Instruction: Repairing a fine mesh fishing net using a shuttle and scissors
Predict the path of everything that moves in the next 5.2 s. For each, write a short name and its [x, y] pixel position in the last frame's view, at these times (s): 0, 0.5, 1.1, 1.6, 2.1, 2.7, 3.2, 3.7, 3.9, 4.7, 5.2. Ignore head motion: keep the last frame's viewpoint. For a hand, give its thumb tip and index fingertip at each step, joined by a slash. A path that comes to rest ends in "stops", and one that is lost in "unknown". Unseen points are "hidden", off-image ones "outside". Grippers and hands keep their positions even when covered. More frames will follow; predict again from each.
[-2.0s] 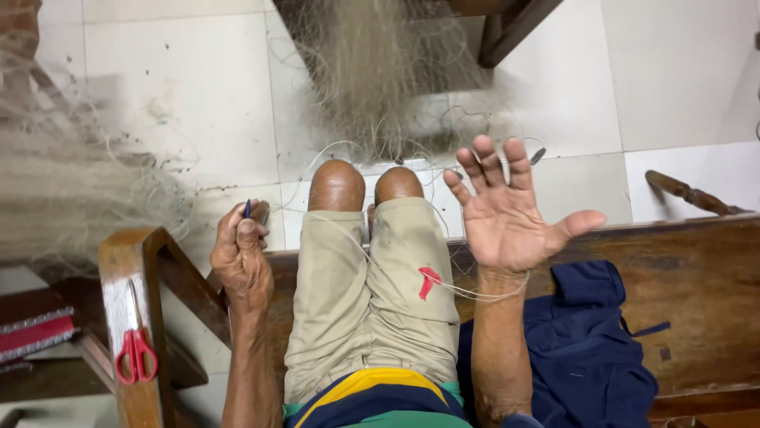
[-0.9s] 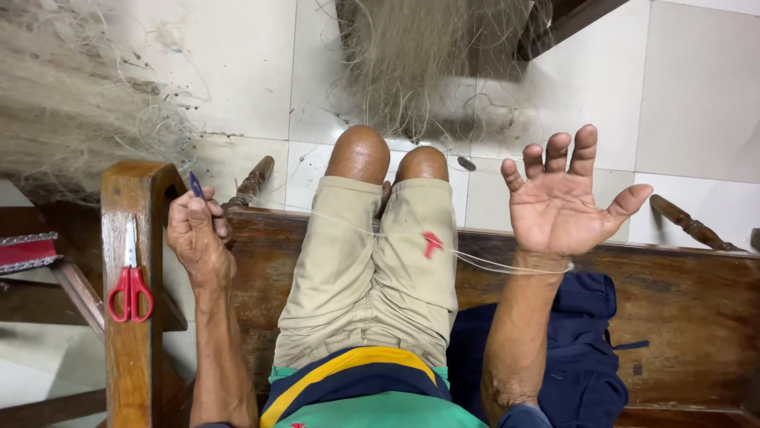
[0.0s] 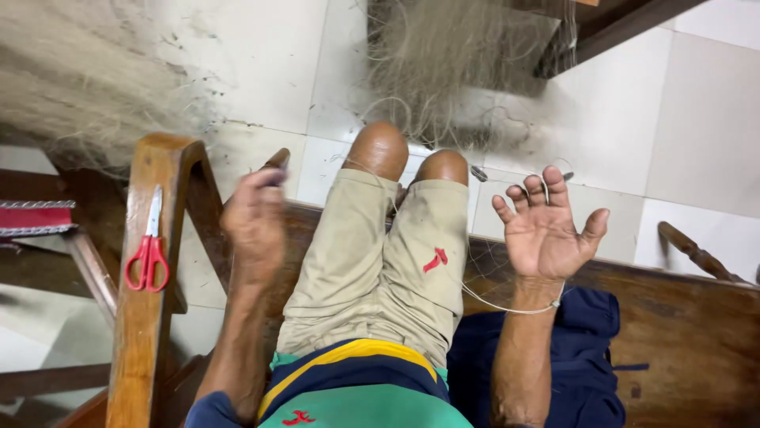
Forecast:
blue netting shuttle: [275, 180] [528, 228] [524, 225] [528, 253] [539, 287] [537, 297] [542, 299] [547, 306] stops
fine mesh fishing net: [445, 59] [455, 43] [454, 45] [446, 45] [451, 35] [447, 40] [444, 44] [442, 44] [444, 46] [470, 15] [500, 5]
white cord loop with red ribbon: [436, 260] [482, 312] [482, 311] [486, 322] [424, 256] [438, 230] [434, 239] [447, 228] [467, 229] [472, 225] [469, 231]
left hand: [275, 185]/[279, 170] [514, 226]/[530, 215] [515, 228]/[521, 227] [521, 257]/[528, 248] [516, 290]/[538, 266] [510, 293]/[532, 278] [515, 286]/[526, 282] [510, 288]/[520, 292] [508, 295]/[526, 285] [511, 307]/[551, 289] [517, 301]/[552, 286]
right hand: [605, 214]/[551, 170] [607, 232]/[572, 192] [603, 233]/[581, 202] [575, 231]/[545, 200] [507, 225]/[494, 205] [452, 210]/[456, 184] [458, 207]/[454, 194] [489, 173]/[476, 166] [542, 175]/[536, 159] [522, 161]/[558, 133] [515, 160]/[536, 164]

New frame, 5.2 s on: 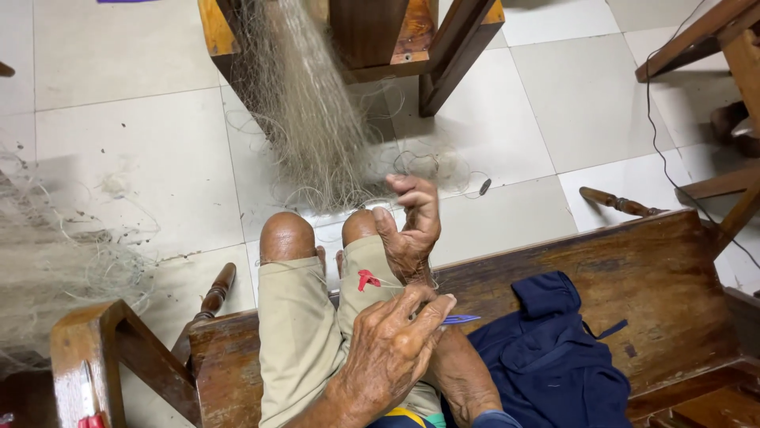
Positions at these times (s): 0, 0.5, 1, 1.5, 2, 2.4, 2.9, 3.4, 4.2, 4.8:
blue netting shuttle: [457, 320] [455, 319] [453, 315] [447, 314] [445, 322] [381, 316] [335, 200] [317, 215] [311, 227] [302, 225]
fine mesh fishing net: [309, 107] [317, 92] [351, 80] [362, 84] [326, 96] [298, 119] [292, 116] [293, 115] [283, 118] [282, 133]
white cord loop with red ribbon: [368, 279] [374, 279] [390, 272] [395, 270] [384, 267] [380, 271] [381, 275] [397, 267] [398, 255] [392, 258]
left hand: [433, 322]/[451, 297] [436, 322]/[454, 296] [439, 317]/[454, 293] [434, 314]/[452, 291] [426, 318]/[441, 295] [385, 307]/[385, 284] [342, 204]/[358, 203] [329, 209]/[336, 201] [326, 222]/[327, 211] [317, 221]/[318, 207]
right hand: [381, 207]/[399, 203] [363, 211]/[417, 169] [361, 224]/[437, 160] [364, 227]/[441, 158] [365, 246]/[431, 155] [375, 252]/[434, 155] [362, 241]/[447, 159] [387, 209]/[452, 149] [450, 183]/[398, 163] [447, 194]/[368, 153]

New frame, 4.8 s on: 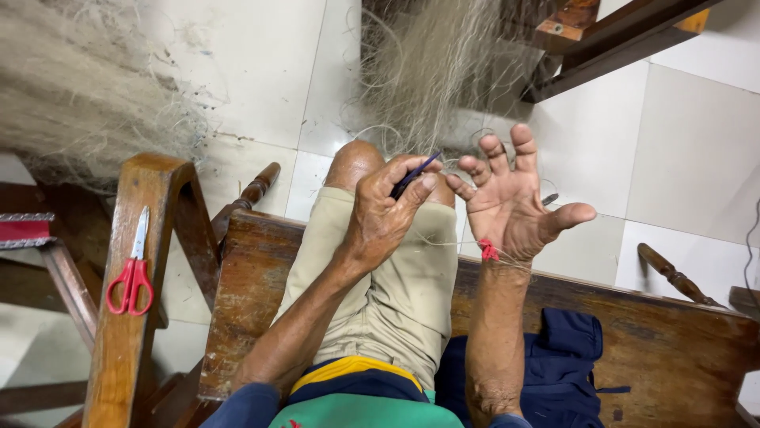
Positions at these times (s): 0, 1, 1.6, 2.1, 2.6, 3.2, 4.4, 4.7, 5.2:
blue netting shuttle: [413, 175] [414, 171] [390, 163] [417, 173] [466, 146] [483, 140] [452, 157] [440, 177] [440, 142]
fine mesh fishing net: [439, 65] [439, 82] [429, 83] [426, 80] [428, 78] [434, 67] [441, 78] [432, 80] [433, 68]
white cord loop with red ribbon: [488, 250] [488, 251] [489, 251] [490, 252] [495, 254] [490, 262] [504, 257] [502, 260] [499, 264]
left hand: [432, 178]/[436, 163] [428, 174]/[436, 159] [403, 160]/[412, 148] [413, 183]/[415, 170] [451, 153]/[452, 138] [467, 143]/[479, 135] [445, 167]/[449, 158] [434, 186]/[445, 178] [442, 155]/[442, 165]
right hand: [590, 215]/[516, 129] [592, 235]/[493, 127] [596, 243]/[499, 131] [596, 237]/[477, 147] [606, 232]/[508, 127] [589, 247]/[520, 132] [614, 238]/[517, 134] [613, 239]/[517, 136] [612, 237]/[506, 143]

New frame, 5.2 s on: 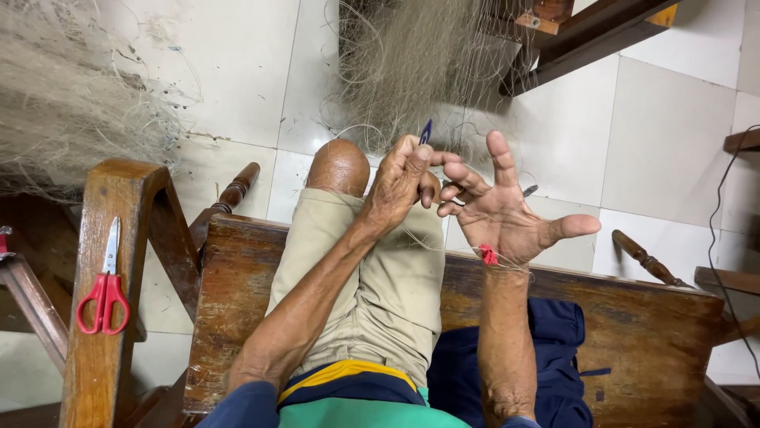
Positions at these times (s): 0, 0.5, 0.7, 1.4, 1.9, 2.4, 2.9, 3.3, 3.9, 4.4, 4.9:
blue netting shuttle: [425, 134] [389, 135] [375, 134] [382, 136] [382, 132] [369, 128] [373, 139] [373, 141] [377, 138] stops
white cord loop with red ribbon: [488, 254] [490, 252] [491, 251] [485, 249] [476, 258] [461, 274] [464, 263] [459, 253] [469, 236] [471, 230] [473, 226]
left hand: [428, 148]/[428, 158] [423, 154]/[399, 151] [408, 152]/[389, 149] [407, 153]/[408, 149] [402, 146]/[406, 152] [390, 141]/[394, 147] [396, 149]/[397, 156] [395, 151]/[395, 154] [399, 150]/[401, 152] stops
right hand: [595, 223]/[491, 134] [583, 217]/[487, 138] [583, 216]/[493, 137] [556, 203]/[562, 140] [549, 193]/[584, 142] [553, 205]/[597, 147] [618, 233]/[599, 138] [618, 229]/[591, 138] [617, 227]/[538, 137] [618, 228]/[514, 139] [616, 224]/[513, 139]

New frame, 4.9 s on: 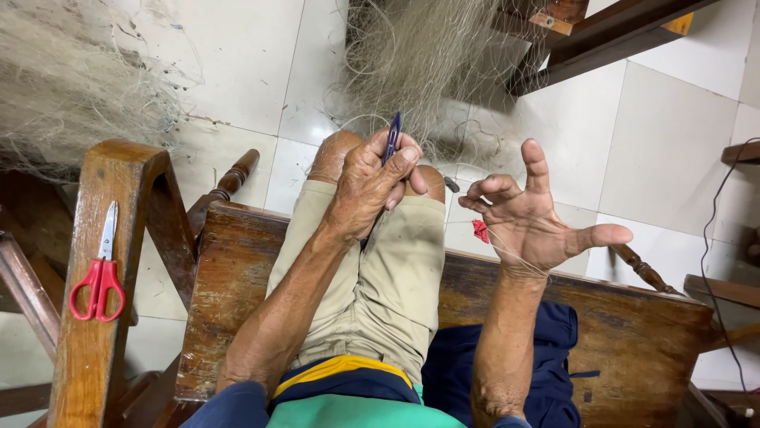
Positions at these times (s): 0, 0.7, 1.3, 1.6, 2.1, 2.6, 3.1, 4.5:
blue netting shuttle: [392, 138] [401, 137] [405, 135] [408, 135] [395, 129] [374, 127] [306, 131] [495, 119]
fine mesh fishing net: [422, 62] [426, 62] [428, 62] [429, 59] [425, 60] [420, 61] [425, 60] [428, 40]
left hand: [414, 151]/[416, 154] [421, 151]/[422, 153] [427, 149]/[428, 150] [429, 151]/[432, 147] [413, 147]/[412, 152] [387, 141]/[402, 147] [322, 142]/[340, 136] [465, 95]/[465, 104]
right hand: [627, 237]/[528, 145] [616, 236]/[519, 150] [616, 237]/[520, 151] [614, 238]/[518, 152] [621, 239]/[524, 152] [617, 238]/[519, 152] [612, 241]/[511, 153] [622, 248]/[520, 161]

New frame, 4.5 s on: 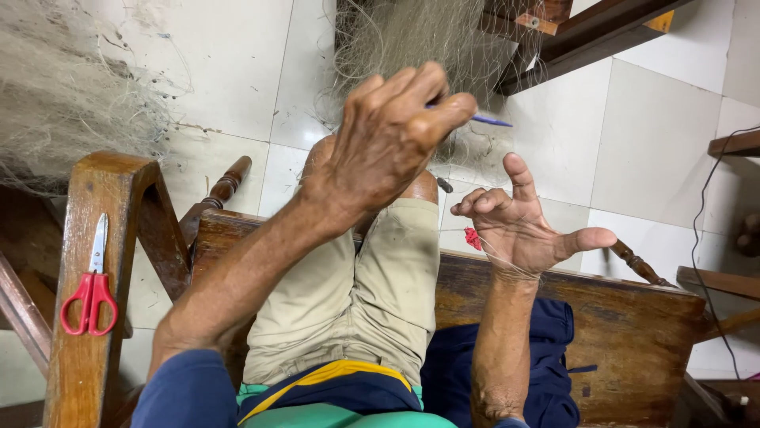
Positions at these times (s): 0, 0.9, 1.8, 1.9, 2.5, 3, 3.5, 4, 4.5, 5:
blue netting shuttle: [481, 118] [487, 144] [493, 152] [490, 146] [476, 138] [460, 162] [423, 108] [419, 106] [395, 104] [412, 146]
fine mesh fishing net: [413, 42] [417, 47] [419, 39] [419, 38] [424, 44] [420, 58] [436, 46] [490, 12] [490, 18] [463, 62]
white cord loop with red ribbon: [473, 238] [475, 238] [477, 239] [478, 240] [480, 244] [480, 245] [478, 248] [483, 248] stops
left hand: [451, 96]/[451, 105] [452, 120]/[457, 133] [470, 127]/[467, 128] [472, 124]/[466, 128] [434, 117]/[447, 122] [445, 172]/[451, 151] [449, 124]/[440, 106] [441, 130]/[435, 133] [410, 121]/[410, 124] [409, 160]/[416, 154]
right hand: [610, 242]/[508, 159] [614, 244]/[511, 158] [619, 248]/[517, 161] [619, 248]/[518, 162] [622, 253]/[518, 170] [618, 255]/[517, 172] [609, 257]/[509, 174] [601, 261]/[498, 169] [599, 262]/[499, 171] [615, 263]/[516, 170]

